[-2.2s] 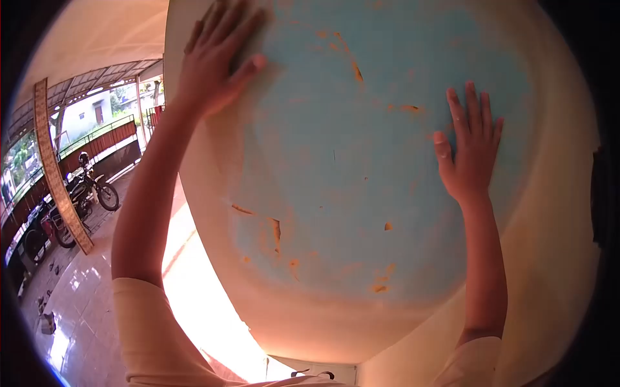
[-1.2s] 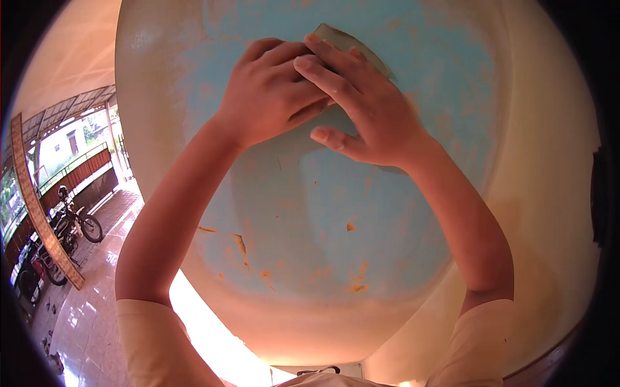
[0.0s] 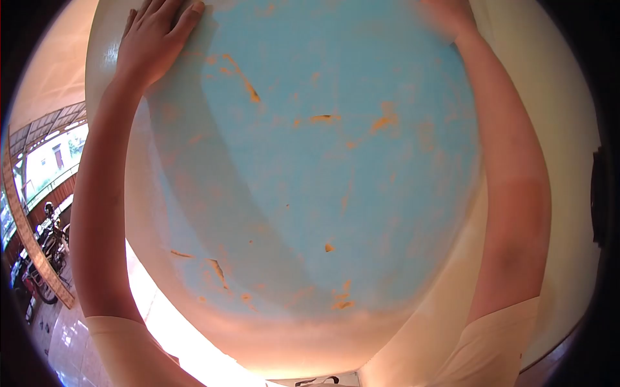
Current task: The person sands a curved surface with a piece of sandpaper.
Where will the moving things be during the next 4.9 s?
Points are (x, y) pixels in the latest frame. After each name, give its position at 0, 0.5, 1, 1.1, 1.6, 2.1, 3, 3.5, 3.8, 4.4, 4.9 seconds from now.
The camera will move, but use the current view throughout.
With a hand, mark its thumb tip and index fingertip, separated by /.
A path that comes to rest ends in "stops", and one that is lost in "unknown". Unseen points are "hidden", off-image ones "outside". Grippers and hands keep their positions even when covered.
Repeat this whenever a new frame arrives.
piece of dark sandpaper: (263, 9) outside outside hidden hidden hidden hidden hidden hidden hidden hidden
left hand: (200, 1)/outside outside (359, 13)/outside (347, 12)/outside outside outside (147, 20)/outside (144, 27)/outside (136, 32)/(139, 4) (135, 34)/(136, 6) (134, 37)/(133, 7)
right hand: outside (389, 39)/outside (376, 27)/outside (396, 23)/outside (404, 7)/outside (271, 10)/outside (186, 39)/outside (178, 21)/outside (176, 40)/outside (145, 34)/outside (160, 39)/(169, 4)

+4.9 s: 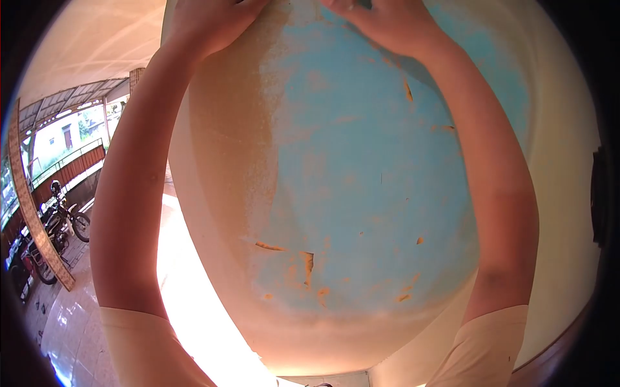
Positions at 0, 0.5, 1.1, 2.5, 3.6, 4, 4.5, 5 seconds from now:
piece of dark sandpaper: hidden hidden (368, 23) (312, 67) (306, 103) (305, 91) (304, 95) (332, 75)
left hand: outside outside (270, 5)/outside (256, 32)/outside (246, 92)/(236, 45) unknown
right hand: (324, 1)/outside (320, 7)/outside (314, 93)/(308, 35) (310, 143)/(297, 80) (300, 177)/(280, 123) (296, 176)/(279, 120) (303, 174)/(281, 124) (320, 137)/(311, 81)

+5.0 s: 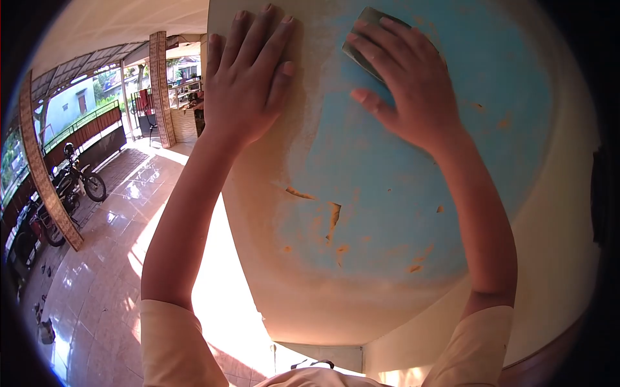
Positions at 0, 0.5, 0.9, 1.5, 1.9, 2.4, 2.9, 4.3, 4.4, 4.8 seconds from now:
piece of dark sandpaper: (373, 41) (345, 80) (321, 148) (349, 106) (335, 152) (316, 205) (338, 213) (377, 271) (412, 243) (406, 280)
left hand: (289, 62)/(291, 19) (282, 98)/(283, 55) (278, 185)/(267, 149) (276, 232)/(267, 207) (275, 238)/(262, 212) (270, 242)/(257, 213) (278, 249)/(263, 222) (347, 271)/(340, 248) (352, 274)/(345, 252) (374, 268)/(365, 244)
right hand: (357, 93)/(355, 43) (327, 155)/(322, 102) (317, 190)/(303, 151) (333, 151)/(332, 106) (318, 192)/(313, 151) (298, 245)/(283, 218) (308, 250)/(307, 220) (355, 294)/(358, 273) (382, 266)/(393, 242) (379, 292)/(392, 279)

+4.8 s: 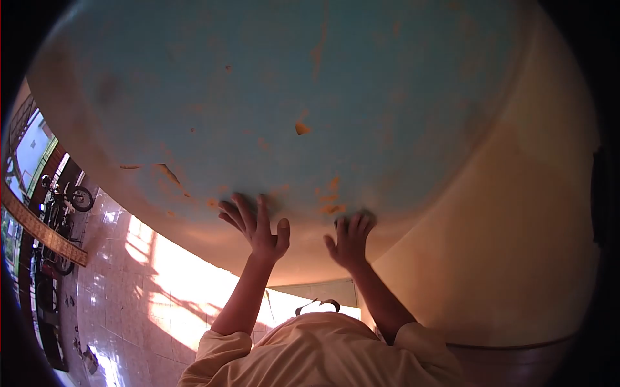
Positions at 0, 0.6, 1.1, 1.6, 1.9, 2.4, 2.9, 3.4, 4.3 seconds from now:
piece of dark sandpaper: (355, 219) (367, 219) (385, 221) (415, 187) (398, 200) (401, 193) (423, 171) (427, 151) (398, 198)
left hand: (283, 218)/(258, 193) (318, 210)/(315, 185) (316, 212)/(310, 185) (314, 212)/(307, 184) (325, 207)/(316, 176) (361, 153)/(361, 117) (360, 158)/(353, 122) (356, 161)/(353, 128) (351, 168)/(352, 141)
right hand: (323, 236)/(336, 218) (338, 234)/(349, 218) (358, 232)/(376, 213) (387, 198)/(409, 174) (368, 217)/(383, 195) (362, 207)/(378, 185) (386, 189)/(410, 162) (398, 171)/(417, 140) (363, 212)/(384, 190)

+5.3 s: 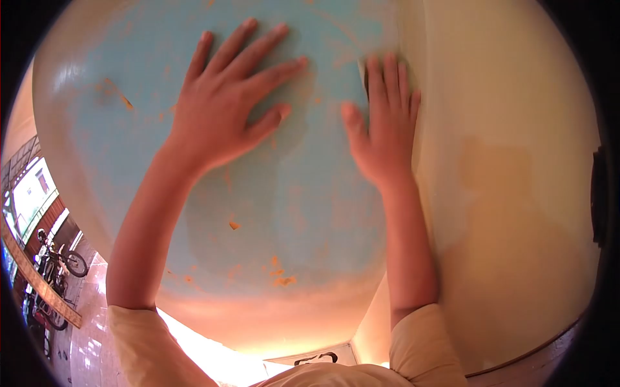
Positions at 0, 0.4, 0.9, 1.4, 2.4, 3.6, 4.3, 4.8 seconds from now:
piece of dark sandpaper: (372, 75) (348, 157) hidden hidden hidden hidden hidden outside
left hand: (272, 102)/(298, 60) (222, 72)/(233, 24) (198, 54)/(203, 1) (119, 48)/(110, 13) (62, 70)/(62, 43) (55, 81)/(53, 58) (72, 60)/(63, 41) (142, 39)/outside
right hand: (341, 107)/(372, 62) (317, 188)/(347, 147) (237, 10)/outside (218, 10)/outside (141, 7)/outside (106, 33)/outside outside (204, 16)/outside

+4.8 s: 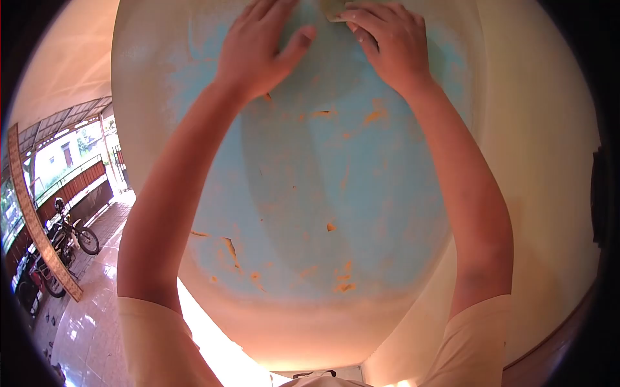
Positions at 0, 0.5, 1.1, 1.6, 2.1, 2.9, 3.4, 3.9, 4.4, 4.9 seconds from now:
piece of dark sandpaper: (336, 12) (380, 17) hidden hidden (160, 96) hidden hidden hidden hidden (167, 109)
left hand: (313, 35)/outside (384, 45)/outside (247, 26)/outside (200, 99)/(210, 42) (194, 170)/(205, 111) (179, 84)/(180, 33) (186, 83)/(183, 31) unknown
right hand: (350, 38)/(350, 12) (369, 48)/(358, 31) (367, 35)/(364, 11) (323, 30)/outside (248, 57)/(254, 10) (234, 52)/(252, 17) (231, 53)/(242, 16) (238, 50)/(245, 16) unknown

